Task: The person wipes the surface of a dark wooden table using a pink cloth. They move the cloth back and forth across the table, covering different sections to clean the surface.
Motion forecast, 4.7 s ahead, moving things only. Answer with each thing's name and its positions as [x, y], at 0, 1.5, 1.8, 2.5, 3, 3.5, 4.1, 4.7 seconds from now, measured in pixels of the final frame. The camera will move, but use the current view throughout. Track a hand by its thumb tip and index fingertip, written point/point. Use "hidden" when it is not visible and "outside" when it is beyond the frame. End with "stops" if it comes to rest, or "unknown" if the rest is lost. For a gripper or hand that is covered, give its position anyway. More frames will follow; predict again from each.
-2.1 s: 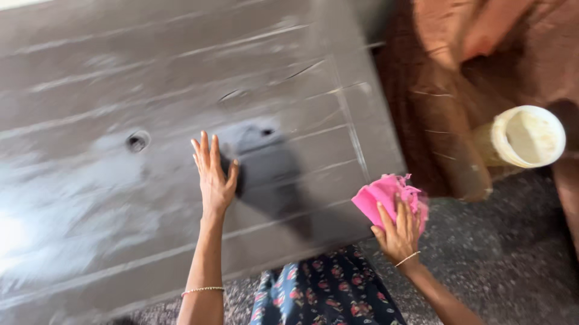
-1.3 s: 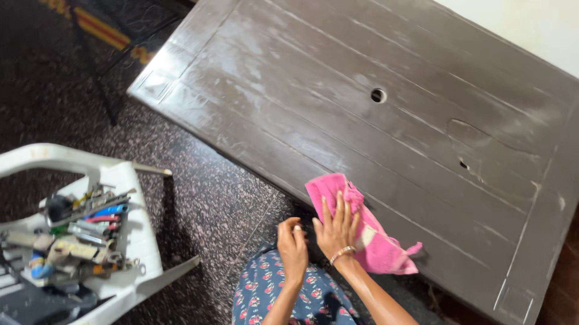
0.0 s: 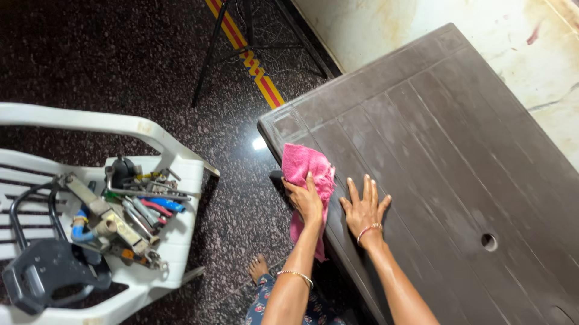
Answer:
pink cloth: [308, 181] [335, 75] [297, 106] [332, 72] [404, 45] [441, 40] [372, 75] [285, 129]
left hand: [310, 171]/[281, 177] [327, 50]/[329, 54] [259, 94]/[272, 101] [322, 73]/[311, 57] [333, 84]/[320, 81] [332, 80]/[320, 79] [321, 64]/[318, 66] [251, 83]/[262, 90]
right hand: [345, 200]/[353, 179] [339, 82]/[347, 64] [295, 103]/[287, 96] [323, 82]/[333, 82] [387, 47]/[399, 54] [431, 52]/[428, 30] [355, 89]/[355, 67] [273, 147]/[264, 125]

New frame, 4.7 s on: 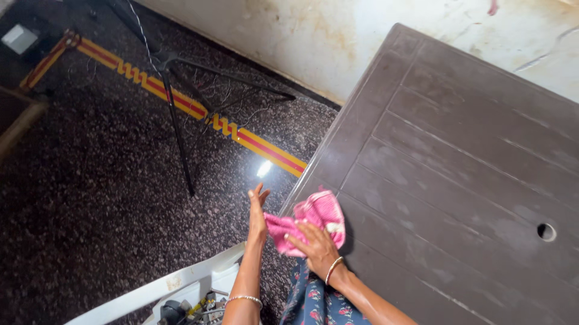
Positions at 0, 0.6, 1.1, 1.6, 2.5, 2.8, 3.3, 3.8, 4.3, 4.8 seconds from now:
pink cloth: [308, 225] [331, 231] [360, 271] [379, 278] outside [406, 270] [333, 236] [476, 241] [356, 230] [369, 184]
left hand: [249, 194]/[260, 184] [294, 215]/[284, 199] [292, 220]/[278, 202] [295, 222]/[279, 203] [289, 219]/[275, 206] [289, 218]/[274, 206] [285, 222]/[275, 209] [284, 223]/[275, 211] [332, 207]/[320, 183] [369, 158]/[358, 135]
right hand: [307, 249]/[288, 235] [326, 211]/[346, 189] [353, 266]/[353, 243] [369, 273]/[378, 252] [475, 324]/[490, 304] [398, 256]/[412, 236] [328, 228]/[319, 202] [478, 227]/[492, 208] [341, 232]/[333, 211] [357, 176]/[354, 152]

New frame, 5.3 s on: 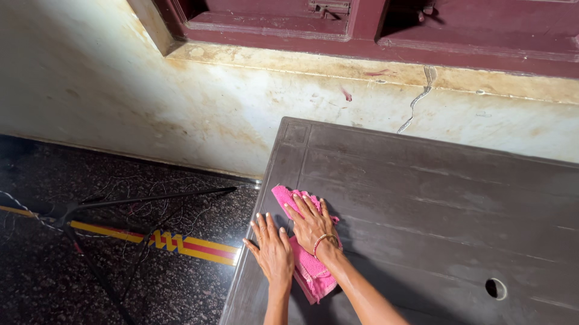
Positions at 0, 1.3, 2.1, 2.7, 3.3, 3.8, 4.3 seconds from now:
pink cloth: [306, 242] [322, 162] [441, 211] [321, 246] [443, 274] [382, 319] outside
left hand: [281, 231]/[265, 215] [275, 231]/[267, 212] [273, 236]/[263, 215] [273, 235]/[263, 216] [287, 249]/[275, 229] [354, 294]/[340, 269] [475, 304]/[469, 276]
right hand: [298, 226]/[288, 203] [315, 147]/[313, 129] [438, 198]/[448, 181] [313, 234]/[306, 214] [435, 261]/[447, 244] [372, 309]/[362, 285] outside/[576, 313]

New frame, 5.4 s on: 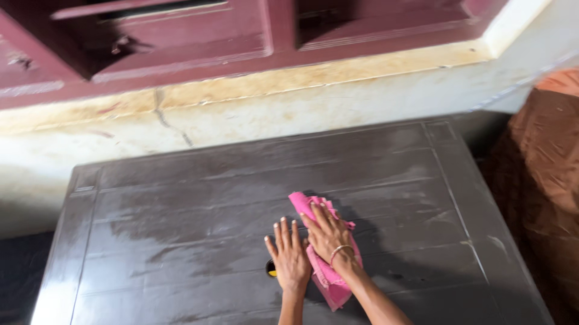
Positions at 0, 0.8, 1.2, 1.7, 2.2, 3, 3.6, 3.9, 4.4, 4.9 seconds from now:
pink cloth: [326, 247] [319, 246] [171, 190] [108, 186] [200, 183] [317, 176] [424, 170] [437, 168] [461, 231] [480, 293]
left hand: [304, 240]/[292, 222] [238, 253]/[224, 231] [120, 193]/[94, 181] [118, 202]/[94, 185] [110, 189]/[89, 180] [292, 173]/[282, 154] [289, 174]/[279, 156] [289, 171]/[279, 153] [284, 168]/[274, 150] [291, 225]/[278, 205]
right hand: [311, 232]/[304, 213] [313, 239]/[304, 222] [154, 168]/[146, 158] [71, 178]/[78, 165] [172, 154]/[185, 160] [302, 150]/[304, 148] [417, 133]/[421, 139] [441, 135]/[444, 141] [475, 195]/[484, 202] [471, 273]/[494, 261]

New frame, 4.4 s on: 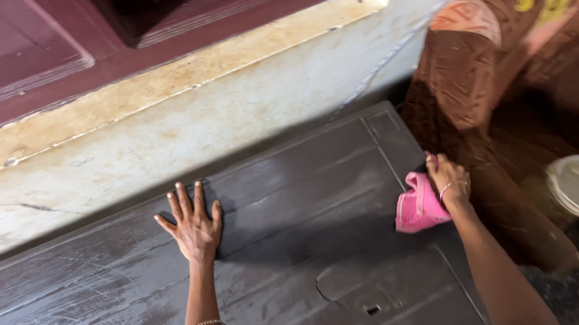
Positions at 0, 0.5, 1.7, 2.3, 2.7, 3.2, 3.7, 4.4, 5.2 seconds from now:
pink cloth: [423, 199] [457, 270] [399, 245] [325, 251] [402, 205] [415, 293] outside outside outside
left hand: [216, 202]/[196, 183] [245, 269]/[221, 253] [270, 306]/[242, 291] [272, 308]/[246, 291] [266, 309]/[240, 291] [259, 311]/[233, 295] outside outside outside
right hand: [430, 159]/[438, 163] [444, 251]/[464, 233] [394, 215]/[401, 196] [305, 228]/[294, 210] [388, 178]/[390, 157] [399, 265]/[403, 243] outside outside outside/[456, 305]

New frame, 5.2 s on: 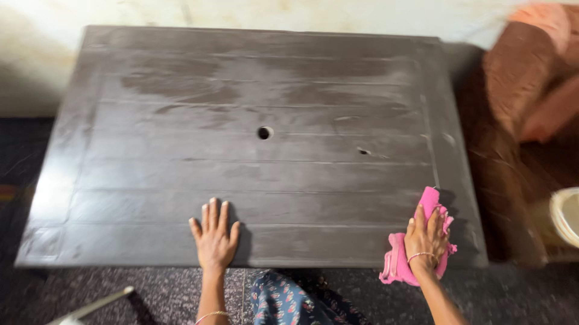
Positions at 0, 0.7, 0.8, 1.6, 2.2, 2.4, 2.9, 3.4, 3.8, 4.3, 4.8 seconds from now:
pink cloth: [418, 240] [234, 205] [221, 202] [79, 212] [165, 243] [205, 247] [336, 250] [382, 253] [243, 264] [291, 222] [228, 238]
left hand: [237, 223]/[224, 201] [136, 228]/[110, 218] [116, 232]/[89, 225] [31, 254]/[20, 248] [76, 264]/[59, 264] [94, 269]/[76, 268] [142, 281]/[119, 275] [181, 264]/[192, 234] [248, 222]/[261, 206] [222, 232]/[257, 210] [121, 272]/[135, 259]
right hand: [411, 221]/[421, 205] [215, 188]/[212, 168] [200, 184]/[197, 165] [46, 227]/[23, 211] [151, 256]/[122, 263] [195, 257]/[164, 263] [312, 250]/[306, 231] [384, 234]/[390, 213] [248, 295]/[232, 268] [302, 184]/[311, 165] [222, 249]/[209, 224]

